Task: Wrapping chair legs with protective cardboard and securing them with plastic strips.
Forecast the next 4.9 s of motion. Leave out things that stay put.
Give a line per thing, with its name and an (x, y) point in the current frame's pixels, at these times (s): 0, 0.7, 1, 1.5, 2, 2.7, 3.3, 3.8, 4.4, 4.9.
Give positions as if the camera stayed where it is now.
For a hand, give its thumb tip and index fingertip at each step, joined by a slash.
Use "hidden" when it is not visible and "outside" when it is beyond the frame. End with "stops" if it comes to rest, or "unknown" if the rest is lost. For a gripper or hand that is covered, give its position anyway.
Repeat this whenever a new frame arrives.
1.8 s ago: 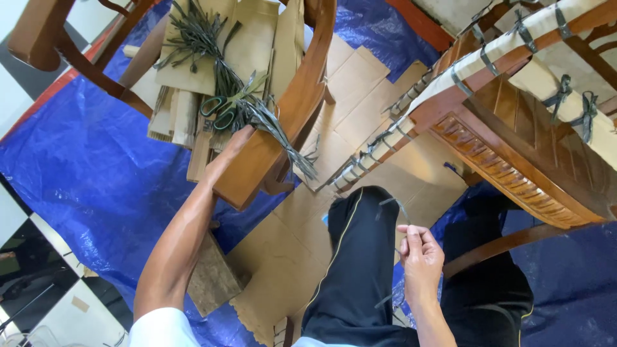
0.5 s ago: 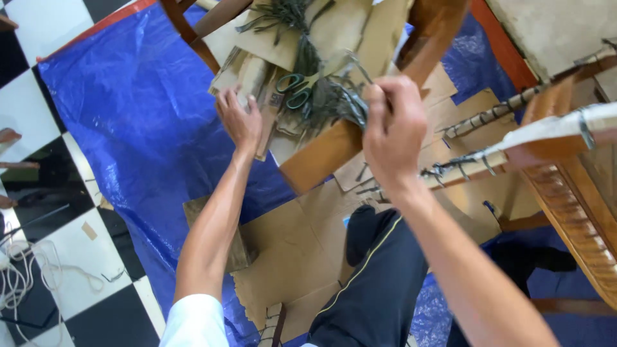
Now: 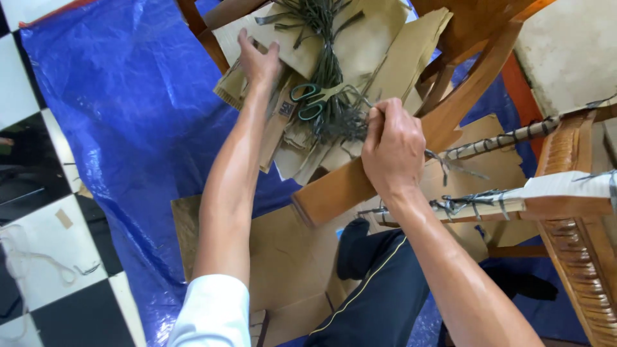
small bundle of dark plastic strips: (364, 123) (364, 123) (381, 128) (447, 65) (455, 65) (451, 71) stops
long cardboard strip: (405, 66) (405, 66) (405, 66) (405, 66) (356, 103) (330, 86) (335, 122) stops
short cardboard strip: hidden hidden hidden hidden hidden hidden (295, 127) (300, 129) (292, 113) (304, 113)
dark plastic strip: (364, 100) (406, 88) (375, 105) hidden hidden hidden hidden hidden hidden hidden
left hand: (277, 43)/(242, 29) (262, 83)/(240, 66) (275, 95)/(262, 78) (321, 148)/(305, 142) (299, 148)/(297, 135) (289, 147)/(295, 139) (287, 136)/(279, 119) (297, 137)/(288, 128) (272, 104)/(268, 103) (263, 130)/(262, 129)
right hand: (373, 111)/(378, 113) (417, 107)/(418, 111) (358, 146)/(393, 129) (428, 90)/(445, 94) (433, 90)/(448, 91) (433, 92)/(448, 96) (438, 90)/(457, 91) (433, 91)/(447, 94) stops

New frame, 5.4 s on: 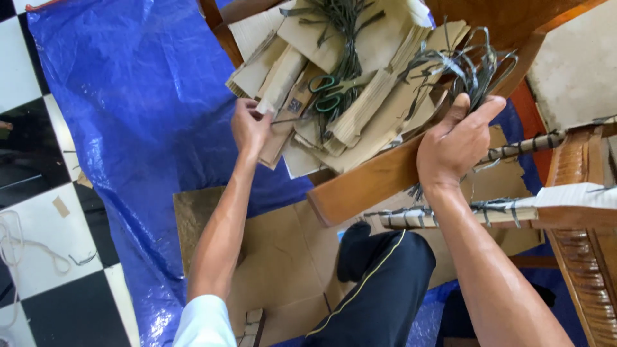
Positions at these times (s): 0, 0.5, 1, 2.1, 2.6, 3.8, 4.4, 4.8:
small bundle of dark plastic strips: (473, 82) (477, 80) (479, 83) outside outside outside outside outside
folded cardboard strip: (281, 79) (294, 73) (289, 81) outside outside outside outside outside
left hand: (269, 104)/(257, 102) (284, 99)/(276, 98) (269, 104)/(264, 105) outside/(436, 342) outside outside outside outside
right hand: (466, 90)/(480, 96) (468, 91)/(478, 98) (467, 94)/(478, 100) outside outside outside outside outside

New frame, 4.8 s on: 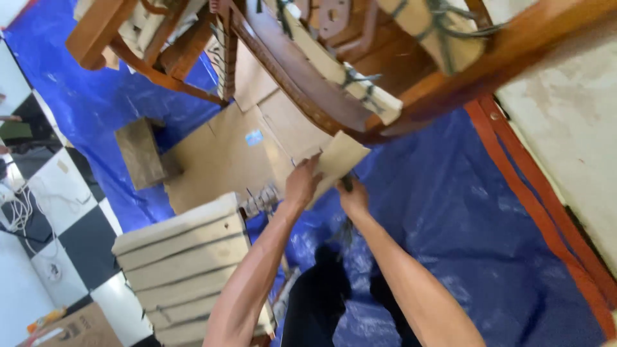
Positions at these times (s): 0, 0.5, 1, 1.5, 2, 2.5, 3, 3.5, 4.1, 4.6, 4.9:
small bundle of dark plastic strips: (348, 187) (356, 151) (371, 160) (346, 118) (357, 115) (361, 133) (353, 141) (347, 152) stops
folded cardboard strip: (335, 164) (341, 153) (325, 148) (332, 154) (328, 148) (328, 150) (329, 146) (330, 148) (329, 154) (329, 162) (331, 164)
dark plastic strip: hidden hidden hidden hidden hidden hidden hidden (350, 148) (319, 150) (313, 145) (315, 151)
left hand: (323, 176)/(318, 154) (320, 177)/(314, 150) (317, 168)/(310, 153) (323, 178)/(314, 164) (328, 167)/(314, 156) (328, 167)/(315, 155) (330, 166)/(317, 155) (330, 168)/(319, 156) (331, 170)/(317, 157) (321, 144)/(324, 135) (323, 156)/(319, 150)
right hand: (336, 181)/(341, 177) (347, 171)/(346, 168) (375, 160)/(370, 167) (336, 166)/(340, 168) (343, 160)/(343, 163) (358, 159)/(356, 160) (361, 166)/(361, 162) (345, 147)/(341, 147) (329, 159)/(330, 156) (330, 161)/(332, 160) (327, 163)/(336, 146)

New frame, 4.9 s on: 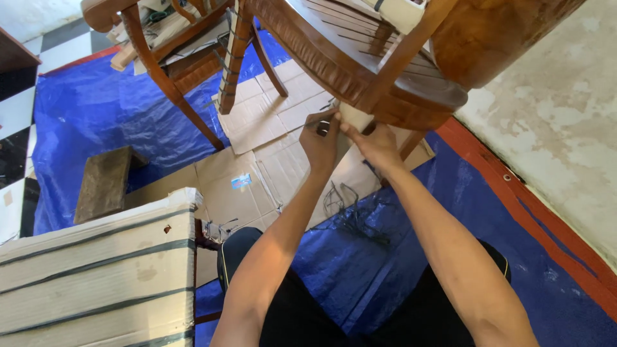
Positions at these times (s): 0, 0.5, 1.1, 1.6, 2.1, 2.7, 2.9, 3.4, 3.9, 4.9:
folded cardboard strip: (345, 137) (336, 136) (303, 168) stops
dark plastic strip: (330, 112) (331, 128) (338, 130) (331, 124) (330, 123) (328, 123) (329, 125) (328, 125) (341, 118) (346, 120)
left hand: (339, 114)/(335, 112) (329, 126)/(328, 120) (325, 132)/(327, 125) (325, 134)/(325, 126) (322, 136)/(323, 129) (330, 126)/(318, 123) (321, 130)/(314, 134) (328, 121)/(331, 112) (344, 109)/(337, 128) (326, 97)/(327, 100)
right hand: (342, 126)/(355, 124) (341, 130)/(354, 137) (348, 136)/(348, 131) (339, 129)/(341, 124) (337, 126)/(336, 119) (334, 123)/(329, 120) (339, 114)/(334, 120) (335, 122)/(333, 121) (340, 133)/(339, 126) (360, 134)/(364, 136)

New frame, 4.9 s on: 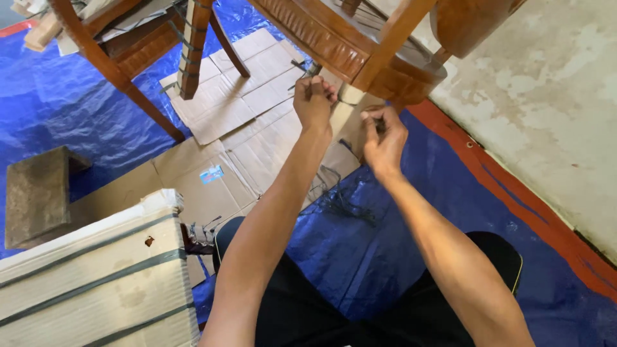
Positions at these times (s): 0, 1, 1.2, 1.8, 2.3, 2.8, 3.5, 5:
dark plastic strip: (345, 102) (339, 97) (348, 91) (352, 92) (348, 89) (343, 99) (343, 102) (356, 104)
left hand: (318, 77)/(320, 81) (327, 98)/(328, 98) (345, 96)/(343, 94) (342, 104)/(345, 89) (341, 102)/(339, 97) (336, 108)/(327, 88) (337, 112)/(333, 109) (327, 100)/(328, 92)
right hand: (364, 116)/(368, 118) (350, 93)/(351, 93) (349, 96)/(350, 102) (351, 93)/(353, 101) (350, 99)/(350, 94) (353, 104)/(350, 106) (353, 96)/(359, 100) (348, 211)/(354, 201)

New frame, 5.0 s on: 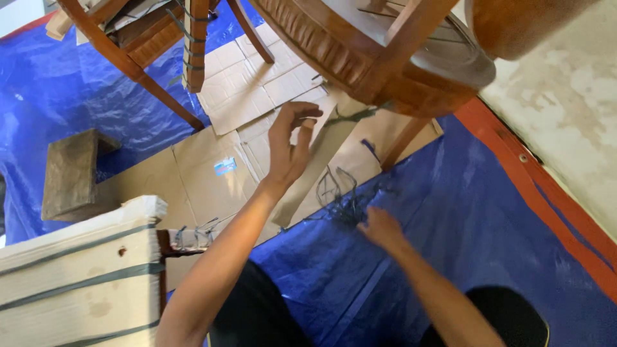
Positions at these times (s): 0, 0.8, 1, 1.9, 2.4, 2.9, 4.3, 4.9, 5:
small bundle of dark plastic strips: (349, 204) (352, 197) (333, 166) (320, 181) (350, 187) (350, 261) stops
folded cardboard strip: (318, 159) (318, 159) (318, 159) (318, 159) (318, 159) (318, 159) (311, 173) (300, 207) (300, 207)
dark plastic strip: hidden hidden hidden (283, 172) (255, 150) (364, 176) (358, 140) (338, 171) (336, 173)
left hand: (310, 119)/(313, 108) (282, 105)/(294, 101) (270, 120)/(285, 116) (279, 170)/(282, 162) (217, 144)/(219, 141) (288, 167)/(293, 159) (314, 134)/(326, 138) (296, 159)/(302, 149) (306, 171)/(310, 161)
right hand: (359, 224)/(368, 214) (356, 213)/(360, 213) (353, 196)/(362, 200) (345, 191)/(348, 193) (380, 195)/(378, 192) (342, 183)/(330, 165) (353, 135)/(354, 136) (353, 177)/(352, 168) (345, 184)/(344, 174)

